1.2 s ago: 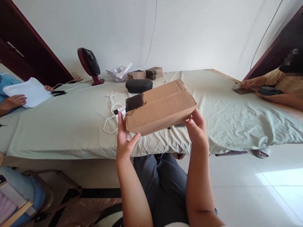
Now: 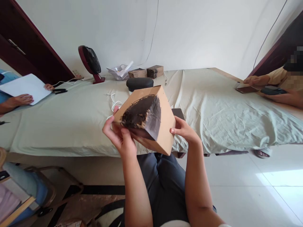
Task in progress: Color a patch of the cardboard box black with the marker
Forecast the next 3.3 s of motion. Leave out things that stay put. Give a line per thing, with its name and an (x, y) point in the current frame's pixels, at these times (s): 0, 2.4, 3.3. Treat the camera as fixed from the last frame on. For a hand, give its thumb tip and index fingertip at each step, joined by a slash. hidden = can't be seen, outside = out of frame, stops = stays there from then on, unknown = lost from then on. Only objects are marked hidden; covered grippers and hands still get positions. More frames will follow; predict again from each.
cardboard box with a black-colored corner: (145, 120) (156, 131) (146, 121)
left hand: (126, 128)/(116, 116) (137, 122)/(125, 110) (133, 128)/(129, 112)
right hand: (168, 130)/(164, 119) (169, 131)/(161, 120) (161, 141)/(162, 110)

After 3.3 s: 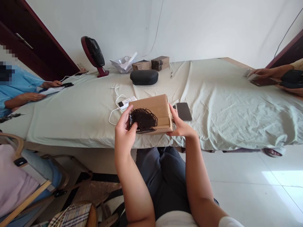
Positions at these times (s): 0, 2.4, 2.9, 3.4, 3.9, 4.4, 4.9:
cardboard box with a black-colored corner: (151, 115) hidden (145, 108) (145, 108) (150, 107) (157, 108) (152, 103)
black marker pen: hidden (174, 113) (174, 125) (176, 124) (192, 110) (172, 122) (170, 125)
black marker cap: hidden (172, 102) (170, 114) (167, 118) stops
right hand: (166, 137)/(168, 104) (175, 110)/(169, 110) (169, 111)/(169, 115) (172, 118)/(175, 111) (184, 110)/(182, 105) (163, 113)/(168, 113) (161, 117)/(160, 116)

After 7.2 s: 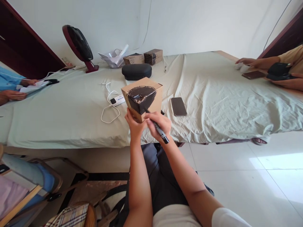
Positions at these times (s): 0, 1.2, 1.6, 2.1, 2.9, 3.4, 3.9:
cardboard box with a black-colored corner: (143, 100) (137, 98) stops
black marker pen: (159, 129) (158, 120) (161, 122) (164, 121) (166, 123) (168, 115) (171, 106)
black marker cap: (162, 113) (148, 110) (139, 118) (141, 120) (143, 119) (152, 114) (171, 100)
left hand: (146, 117)/(129, 108) (126, 116)/(127, 113) (132, 111)/(132, 114) (128, 110)/(136, 119) (131, 109)/(141, 117) (142, 110)/(149, 105) (112, 119)/(114, 117)
right hand: (148, 120)/(144, 117) (152, 115)/(151, 111) (148, 115)/(148, 115) (157, 113)/(151, 114) (153, 115)/(154, 119) (162, 106)/(154, 103) (164, 113)/(167, 112)

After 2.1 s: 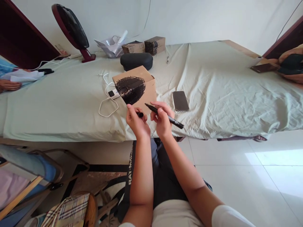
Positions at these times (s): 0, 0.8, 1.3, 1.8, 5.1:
cardboard box with a black-colored corner: (135, 90) (135, 90) (135, 90) (135, 90) (134, 81)
black marker pen: (166, 117) (167, 118) (169, 109) (173, 100) (163, 98)
black marker cap: (140, 115) (143, 114) (152, 108) (173, 94) (165, 93)
black smartphone with a light edge: (180, 101) (180, 101) (180, 101) (180, 101) (169, 89)
left hand: (126, 104)/(135, 113) (129, 103)/(141, 111) (141, 103)/(149, 98) (109, 113)/(111, 111) (134, 96)/(130, 91)
right hand: (158, 108)/(151, 108) (154, 110)/(154, 114) (163, 99)/(154, 96) (165, 107)/(168, 106) (173, 89)/(171, 90)

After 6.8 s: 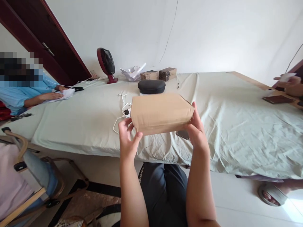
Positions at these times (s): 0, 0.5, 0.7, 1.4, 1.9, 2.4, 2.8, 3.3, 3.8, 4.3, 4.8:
cardboard box with a black-colored corner: (162, 114) (159, 118) (165, 117) (142, 120) (142, 117) (143, 114) (143, 113) (140, 113) (139, 112) (143, 118) (150, 126)
black smartphone with a light edge: (183, 134) (183, 134) (183, 134) (183, 134) (186, 127) (184, 125) (185, 124) (186, 126) (184, 126) (183, 124) (183, 124)
left hand: (144, 132)/(131, 118) (132, 127)/(129, 123) (138, 132)/(132, 119) (149, 130)/(134, 121) (158, 126)/(138, 127) (163, 119)/(142, 122) (159, 124)/(136, 120) (157, 122)/(133, 118) (156, 123)/(132, 117) (128, 132)/(117, 120) (137, 134)/(139, 124)
right hand: (185, 123)/(194, 102) (184, 127)/(187, 107) (196, 121)/(196, 107) (160, 136)/(159, 124) (180, 129)/(195, 124) (179, 130)/(194, 122) (180, 130)/(194, 120) (181, 128)/(195, 116) (179, 126)/(194, 116) (175, 126)/(171, 118) (160, 147)/(166, 119)

